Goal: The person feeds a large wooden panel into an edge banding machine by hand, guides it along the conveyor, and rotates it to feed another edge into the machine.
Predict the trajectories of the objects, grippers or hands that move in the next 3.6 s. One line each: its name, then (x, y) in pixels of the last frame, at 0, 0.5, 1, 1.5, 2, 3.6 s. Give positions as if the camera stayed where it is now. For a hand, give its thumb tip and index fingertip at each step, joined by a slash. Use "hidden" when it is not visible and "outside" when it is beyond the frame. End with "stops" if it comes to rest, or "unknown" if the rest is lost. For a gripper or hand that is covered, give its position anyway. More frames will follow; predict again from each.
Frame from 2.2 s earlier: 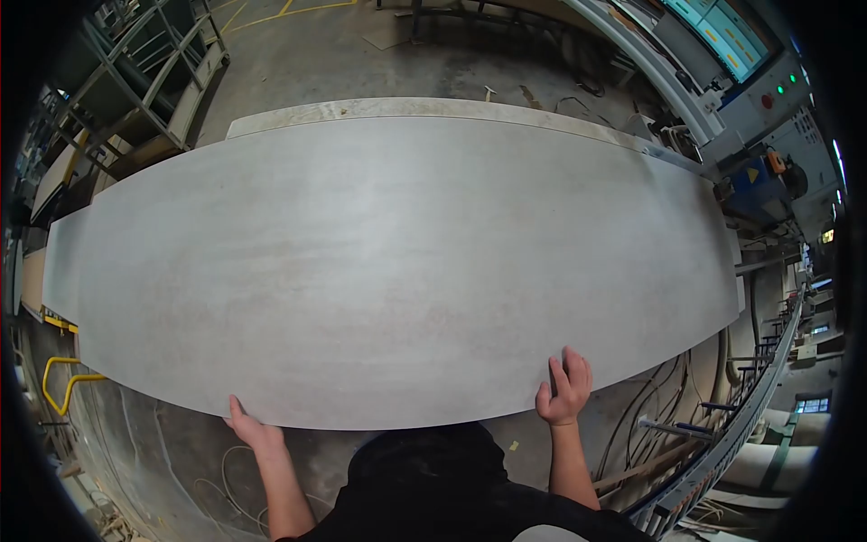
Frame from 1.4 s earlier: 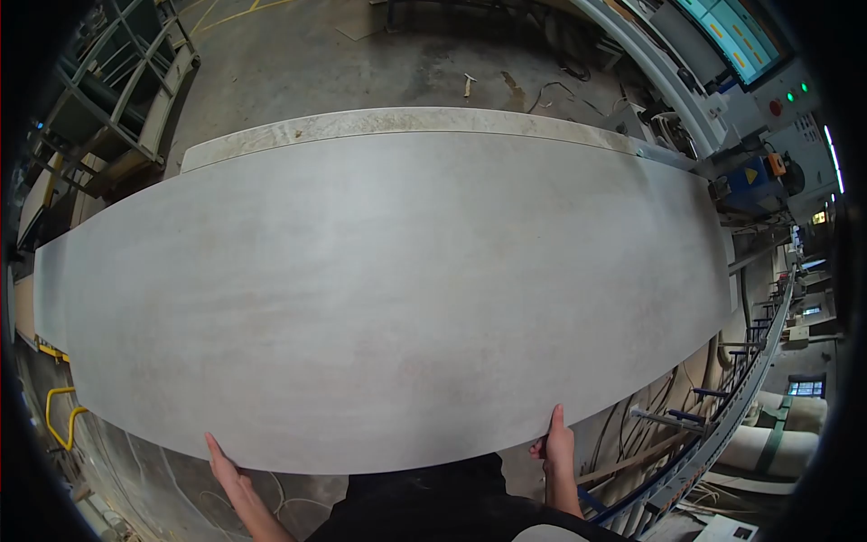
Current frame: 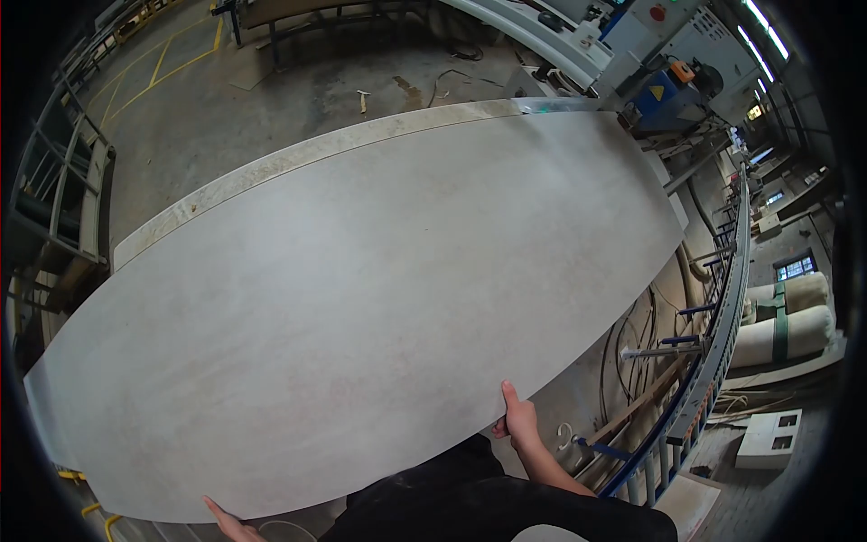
large light-grey wooden panel: (379, 301) (374, 295) (357, 280) (315, 314) (294, 315) (300, 321)
left hand: (202, 495)/(213, 497) (203, 495)/(217, 494) (201, 499)/(212, 491) (196, 385)/(170, 377) (229, 209)/(202, 195) unknown
right hand: (506, 382)/(499, 417) (485, 289)/(501, 276) (425, 154)/(453, 128) (425, 148)/(450, 123) (426, 138)/(446, 116) (427, 130)/(445, 112)

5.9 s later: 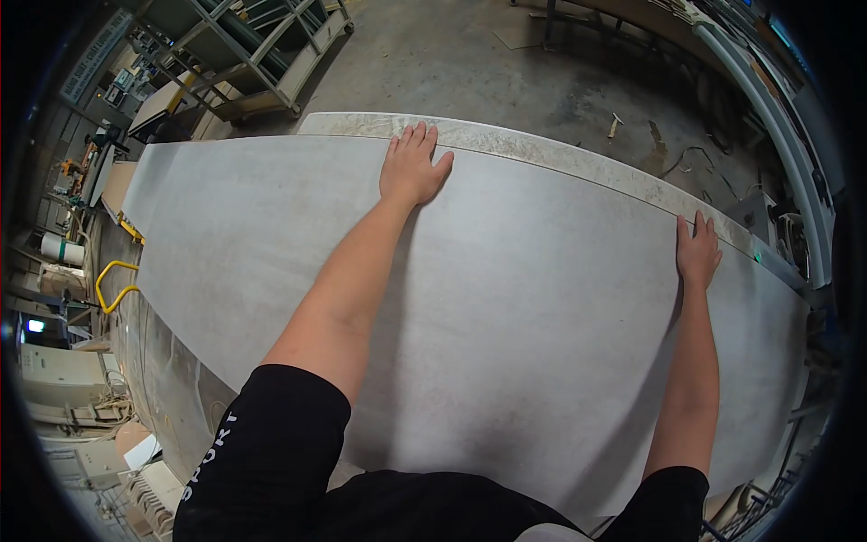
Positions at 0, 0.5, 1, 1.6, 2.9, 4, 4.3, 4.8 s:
large light-grey wooden panel: (447, 301) (447, 301) (448, 300) (450, 297) (550, 310) (556, 310) (543, 307) (489, 290)

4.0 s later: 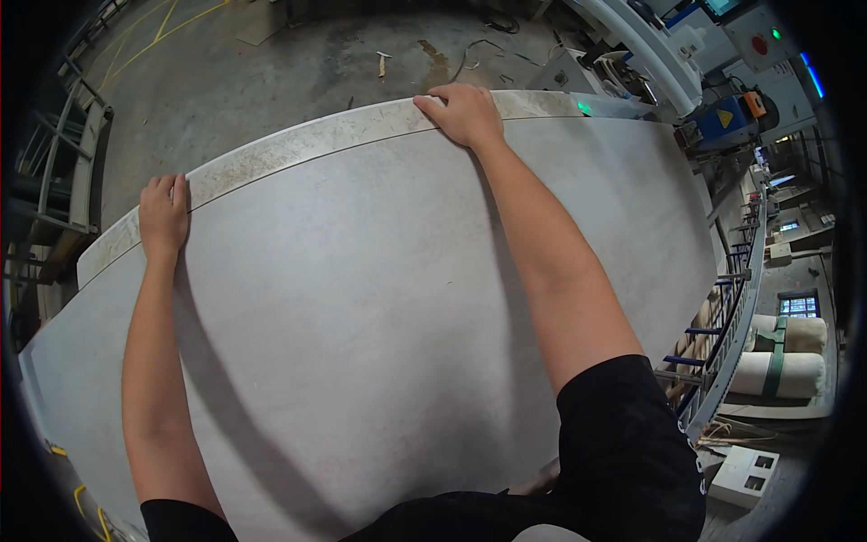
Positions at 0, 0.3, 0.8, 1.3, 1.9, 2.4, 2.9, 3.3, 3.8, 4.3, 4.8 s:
large light-grey wooden panel: (377, 309) (361, 317) (299, 334) (265, 346) (291, 339) (433, 310) (452, 349) (386, 417) (401, 470) (454, 435) (584, 383)
left hand: (182, 177)/(176, 182) (182, 175)/(175, 186) (186, 177)/(176, 188) (187, 176)/(174, 188) (187, 174)/(175, 186) (182, 174)/(171, 182) (238, 251)/(226, 245) (318, 420)/(295, 391) (334, 470)/(312, 443) (394, 495)/(363, 478) (485, 483)/(455, 478)
right hand: (419, 101)/(434, 94) (420, 98)/(436, 93) (416, 92)/(437, 97) (412, 92)/(434, 99) (427, 91)/(445, 77) (406, 287)/(419, 233) (408, 444)/(411, 401) (418, 472)/(424, 443) (420, 524)/(426, 504) (473, 537)/(469, 523) (557, 489)/(553, 490)

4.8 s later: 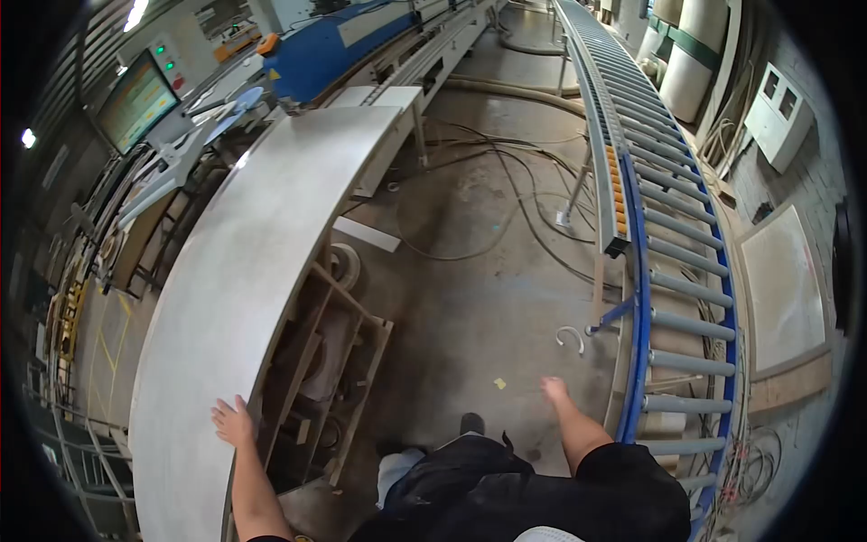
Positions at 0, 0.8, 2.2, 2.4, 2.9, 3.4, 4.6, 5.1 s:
large light-grey wooden panel: (224, 309) (239, 256) (266, 192) (267, 200) (268, 205) hidden hidden (276, 193)
left hand: (238, 399)/(218, 401) (232, 407)/(221, 405) (339, 216)/(309, 194) stops
right hand: (539, 379)/(538, 384) (487, 334)/(490, 334) (604, 178)/(619, 164) stops

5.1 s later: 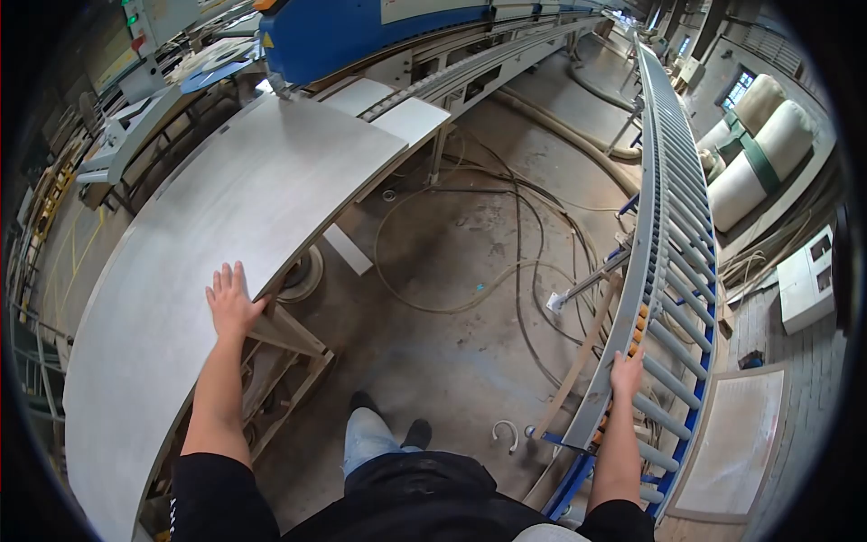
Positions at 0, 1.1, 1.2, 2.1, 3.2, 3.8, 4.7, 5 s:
large light-grey wooden panel: (186, 264) (168, 373) stops
left hand: (264, 300)/(235, 261) (312, 325)/(317, 315) (365, 354)/(371, 337) (419, 429)/(413, 392) unknown
right hand: (619, 354)/(644, 345) (617, 362)/(639, 357) (612, 356)/(630, 351) (494, 433)/(463, 398) unknown

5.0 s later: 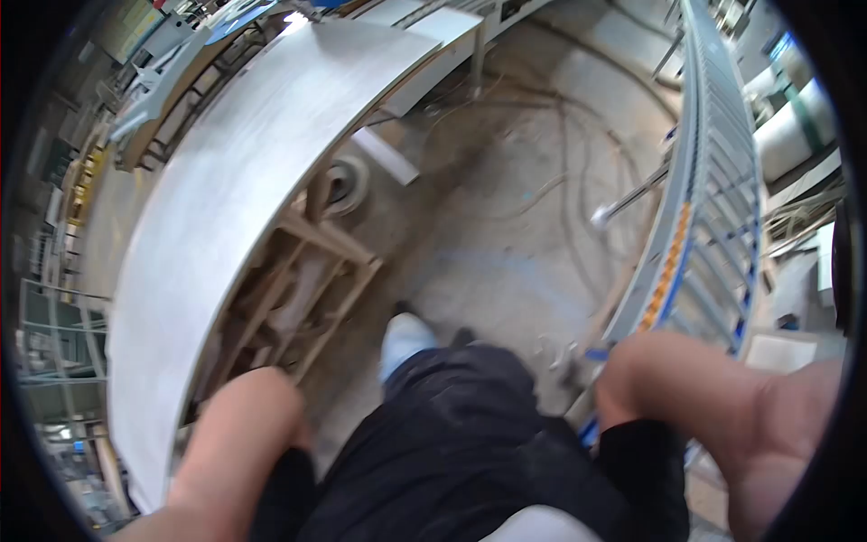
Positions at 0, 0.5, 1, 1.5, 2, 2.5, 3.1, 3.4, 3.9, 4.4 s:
large light-grey wooden panel: (203, 201) (203, 201) (203, 201) (203, 201) (240, 146) (255, 135) (249, 133) hidden hidden hidden
right hand: (794, 418)/(816, 375) (786, 396)/(807, 347) (616, 237)/(629, 209) (646, 276)/(677, 257) (656, 271)/(679, 252) stops

